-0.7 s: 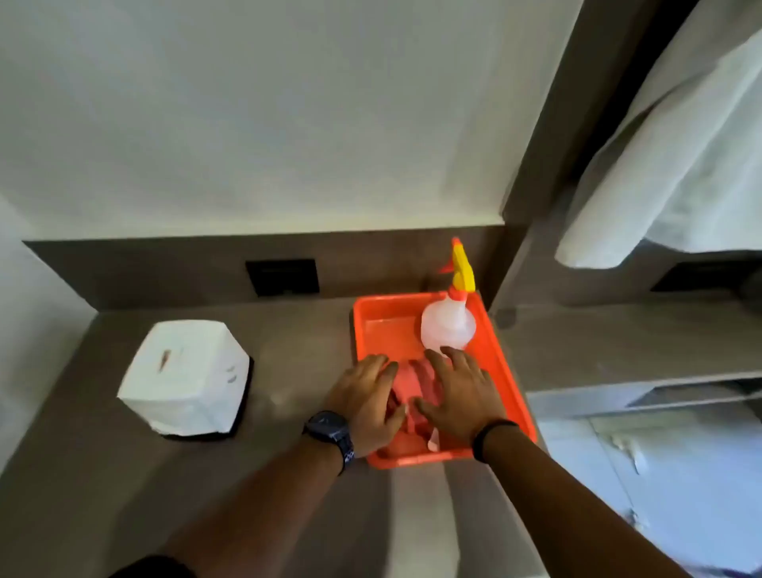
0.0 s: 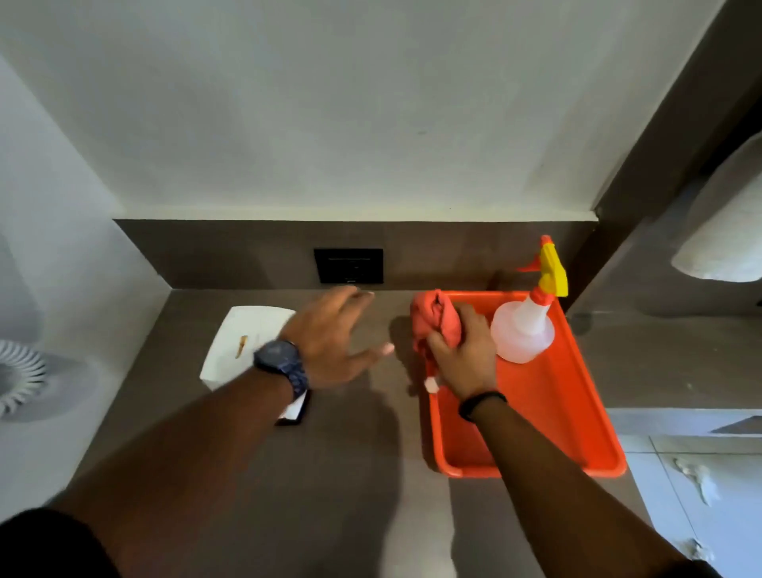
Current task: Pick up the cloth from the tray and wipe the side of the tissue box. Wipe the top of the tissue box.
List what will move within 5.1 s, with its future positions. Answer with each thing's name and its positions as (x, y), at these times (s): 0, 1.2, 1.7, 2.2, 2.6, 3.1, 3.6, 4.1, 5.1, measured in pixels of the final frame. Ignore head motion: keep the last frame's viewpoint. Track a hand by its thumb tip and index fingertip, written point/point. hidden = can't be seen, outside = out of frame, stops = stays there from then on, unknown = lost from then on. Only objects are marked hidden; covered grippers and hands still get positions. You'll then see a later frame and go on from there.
red-orange cloth: (435, 319) (308, 360) (315, 343) (317, 332) (311, 319) (313, 320) (317, 345) (253, 320) (261, 314)
white tissue box: (250, 354) (272, 366) (272, 365) (274, 365) (273, 366) (275, 364) (269, 362) (250, 379) (257, 370)
left hand: (391, 346)/(367, 294) (264, 400)/(278, 299) (263, 401)/(276, 300) (267, 400)/(277, 300) (270, 396)/(274, 301) (275, 393)/(275, 298) (270, 399)/(260, 286) (255, 389)/(209, 272) (261, 386)/(223, 278)
right hand: (427, 336)/(437, 315) (299, 347)/(307, 342) (309, 334)/(309, 327) (310, 323)/(316, 318) (302, 311)/(311, 306) (302, 311)/(315, 309) (318, 322)/(321, 318) (231, 340)/(238, 318) (250, 318)/(257, 299)

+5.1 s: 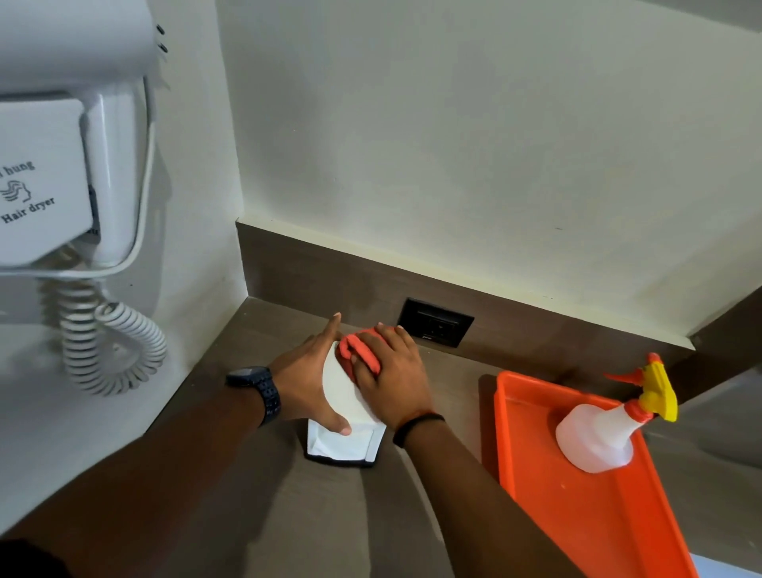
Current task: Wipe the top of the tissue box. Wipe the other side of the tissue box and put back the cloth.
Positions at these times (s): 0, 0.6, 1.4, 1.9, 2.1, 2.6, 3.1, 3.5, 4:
red-orange cloth: (361, 353) (432, 381) (426, 403) (393, 406) (388, 379) (389, 389) (391, 386) (491, 404) (543, 488)
white tissue box: (345, 409) (366, 393) (335, 402) (347, 400) stops
left hand: (351, 428)/(337, 308) (390, 422)/(329, 326) (318, 448)/(360, 335) (359, 438)/(364, 338) (359, 438)/(368, 346) (361, 439)/(363, 344) (359, 437)/(366, 342) (430, 465)/(420, 344) (544, 545)/(526, 433)
right hand: (353, 355)/(358, 336) (434, 368)/(431, 370) (440, 381)/(440, 374) (389, 391)/(391, 383) (386, 368)/(387, 359) (387, 381)/(387, 369) (400, 371)/(392, 365) (518, 387)/(513, 374) (558, 473)/(555, 465)

